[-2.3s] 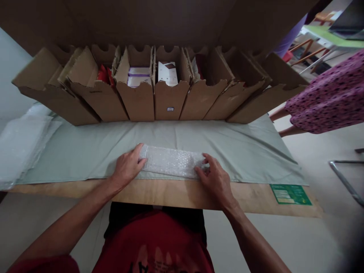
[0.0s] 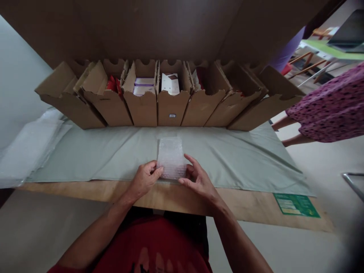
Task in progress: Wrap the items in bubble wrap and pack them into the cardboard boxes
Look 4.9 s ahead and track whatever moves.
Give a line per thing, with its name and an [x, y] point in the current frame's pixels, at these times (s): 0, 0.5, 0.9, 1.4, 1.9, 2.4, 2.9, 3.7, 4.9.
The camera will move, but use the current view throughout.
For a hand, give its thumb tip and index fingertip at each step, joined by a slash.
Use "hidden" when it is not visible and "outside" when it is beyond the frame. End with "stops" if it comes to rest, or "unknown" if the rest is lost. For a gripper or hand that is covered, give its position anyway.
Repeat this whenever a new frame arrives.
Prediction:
clear bubble wrap sheet: [171, 159] [171, 159] [171, 159] [168, 160] [170, 159] [170, 155] [166, 169] [199, 157] [215, 149]
left hand: [163, 168]/[163, 171] [161, 168]/[160, 156] [161, 168]/[161, 155] [159, 179]/[168, 173] [162, 163]/[161, 166] [161, 161]/[162, 150] [164, 165]/[163, 158] [200, 163]/[204, 146] [214, 147]/[215, 144]
right hand: [177, 176]/[181, 154] [180, 170]/[183, 155] [180, 177]/[176, 168] [177, 175]/[171, 176] [178, 164]/[177, 157] [173, 172]/[169, 164] [175, 173]/[169, 170] [205, 160]/[206, 163] [335, 232]/outside

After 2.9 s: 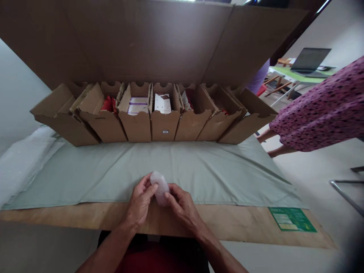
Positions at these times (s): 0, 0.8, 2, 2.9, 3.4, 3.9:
clear bubble wrap sheet: [160, 187] [192, 174] [205, 166] [175, 189] [146, 211] [214, 130]
cardboard box with rice cracker bag: [220, 114] [220, 114] [220, 114] [170, 162] [170, 147] [171, 147]
left hand: [157, 183]/[157, 174] [193, 179]/[196, 161] [204, 164]/[206, 160] unknown
right hand: [168, 191]/[163, 188] [197, 176]/[198, 180] [327, 249]/[363, 223] [205, 181]/[207, 163] [206, 203]/[201, 167] [223, 129]/[221, 129]

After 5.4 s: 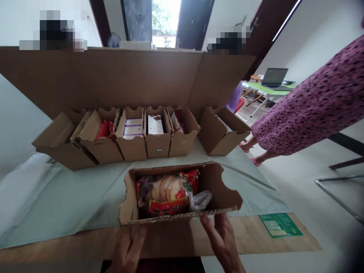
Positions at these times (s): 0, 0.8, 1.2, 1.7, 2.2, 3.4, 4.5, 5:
cardboard box with rice cracker bag: [179, 194] [159, 163] [184, 176] [222, 175] [217, 162] [213, 150] hidden hidden
left hand: [138, 220]/[134, 199] [124, 195]/[120, 181] [149, 195]/[149, 182] [193, 178]/[193, 162] [186, 177]/[190, 163] [178, 135]/[182, 134] [105, 203]/[111, 194] outside/[1, 211]
right hand: [197, 206]/[197, 194] [181, 179]/[183, 170] [203, 198]/[207, 190] [208, 226]/[220, 209] [198, 211]/[203, 196] [202, 176]/[204, 176] unknown

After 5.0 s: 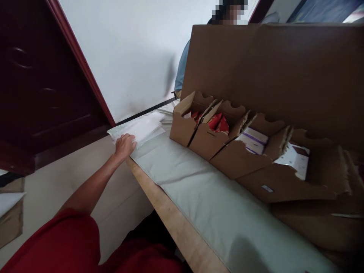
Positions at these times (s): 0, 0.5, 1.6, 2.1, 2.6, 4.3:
small bubble wrap piece: [139, 130] [148, 133] [224, 228] [212, 219] [212, 219] hidden
large bubble wrap sheet: hidden hidden [141, 133] [140, 129] [140, 129] [138, 157]
left hand: [134, 143]/[135, 139] [143, 147]/[143, 145] [182, 191]/[188, 186] [139, 138]/[140, 140] [140, 138]/[141, 138] unknown

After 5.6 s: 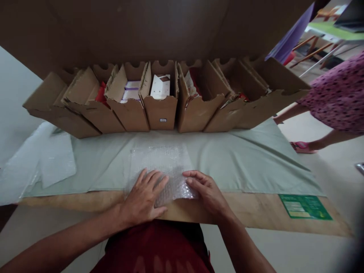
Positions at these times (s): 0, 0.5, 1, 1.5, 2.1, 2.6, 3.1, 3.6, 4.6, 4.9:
large bubble wrap sheet: [162, 173] [165, 168] [162, 167] [160, 163] [159, 165] [161, 164] [160, 179] [151, 180] [148, 173] [146, 171]
left hand: [162, 204]/[169, 178] [153, 178]/[150, 187] [136, 180]/[141, 165] [134, 164]/[133, 168] [149, 175]/[151, 162] [163, 184]/[165, 169] [162, 199]/[169, 188] [142, 199]/[150, 193] [137, 184]/[136, 168] [131, 186]/[127, 173]
right hand: [186, 179]/[182, 175] [197, 188]/[204, 160] [187, 172]/[187, 162] [186, 166]/[188, 157] [187, 167]/[190, 156] [188, 163]/[193, 152] [184, 192]/[191, 174] [168, 195]/[169, 173] [153, 196]/[145, 186] [151, 182]/[146, 182]

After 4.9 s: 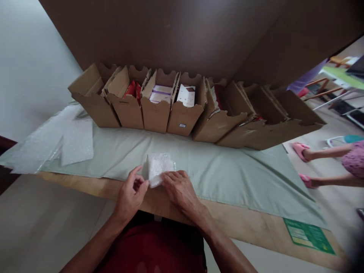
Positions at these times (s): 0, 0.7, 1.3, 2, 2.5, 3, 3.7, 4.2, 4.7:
large bubble wrap sheet: [161, 168] [164, 194] [181, 191] [168, 182] [177, 169] [185, 163] [229, 137] [226, 116] [224, 103]
left hand: [146, 180]/[142, 167] [159, 195]/[160, 184] [179, 192]/[179, 181] [166, 176]/[168, 174] [176, 164]/[177, 164] [185, 158]/[183, 159] [199, 158]/[193, 144] [185, 170]/[191, 169] [185, 168]/[190, 169]
right hand: [164, 180]/[159, 179] [172, 183]/[172, 183] [183, 183]/[184, 186] [231, 119]/[229, 112] [229, 131]/[218, 129] [229, 136]/[219, 131] [236, 136]/[231, 138] unknown

